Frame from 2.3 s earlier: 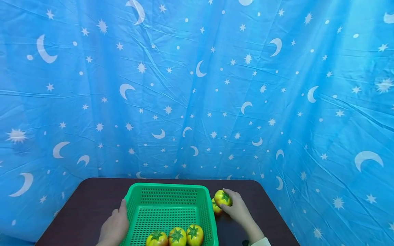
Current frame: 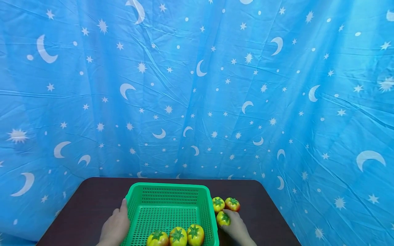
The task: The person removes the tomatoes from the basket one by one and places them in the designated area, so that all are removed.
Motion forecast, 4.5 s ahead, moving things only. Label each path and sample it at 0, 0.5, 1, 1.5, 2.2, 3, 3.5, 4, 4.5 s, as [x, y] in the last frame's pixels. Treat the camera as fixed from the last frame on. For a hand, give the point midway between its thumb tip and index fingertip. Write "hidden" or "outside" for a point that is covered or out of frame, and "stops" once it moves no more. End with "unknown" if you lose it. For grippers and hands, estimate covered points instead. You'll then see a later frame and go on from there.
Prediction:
right hand: [217, 220] [217, 221] [217, 221] [218, 217] [216, 195] [187, 184] [167, 189] [154, 199] [150, 209]

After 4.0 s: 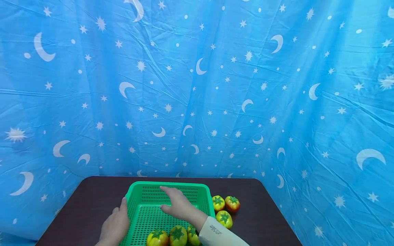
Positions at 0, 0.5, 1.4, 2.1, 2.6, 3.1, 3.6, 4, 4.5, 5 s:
yellow tomato with green stem: [158, 238] [158, 238] [158, 238] [157, 238] [156, 238] [156, 235] [167, 223] [178, 215] [192, 210] [206, 206]
right hand: [154, 198] [149, 208] [149, 231] [152, 239] [149, 241] [150, 237] [161, 225] [172, 217] [186, 211] [201, 207]

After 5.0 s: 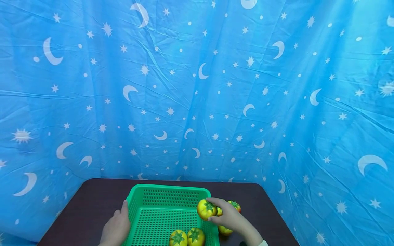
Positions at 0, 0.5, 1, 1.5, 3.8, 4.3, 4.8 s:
yellow tomato with green stem: [207, 210] [218, 212] [224, 216] [230, 223] [227, 240] stops
right hand: [202, 210] [212, 213] [219, 217] [225, 225] [219, 243] [220, 240] [220, 233]

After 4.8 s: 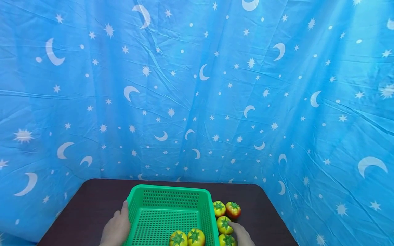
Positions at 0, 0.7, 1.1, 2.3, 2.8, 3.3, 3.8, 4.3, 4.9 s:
right hand: [220, 235] [207, 210] [193, 205] [171, 227] [173, 238] [169, 243] [168, 244] outside [168, 244]

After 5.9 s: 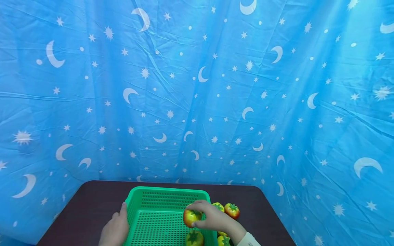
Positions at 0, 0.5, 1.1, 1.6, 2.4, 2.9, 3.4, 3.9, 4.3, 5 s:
yellow-red tomato with green stem: [193, 218] [208, 206] [225, 203] [243, 207] [248, 218] [246, 223] [243, 225] [241, 226] stops
right hand: [184, 217] [200, 205] [217, 202] [235, 206] [240, 218] [238, 223] [235, 225] [233, 226] stops

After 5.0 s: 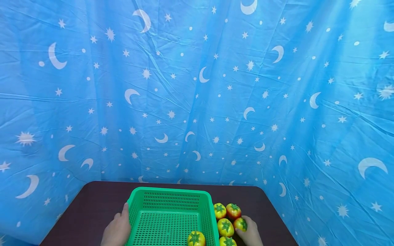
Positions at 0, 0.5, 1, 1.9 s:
right hand: [234, 225] [234, 224] [236, 219] [205, 192]

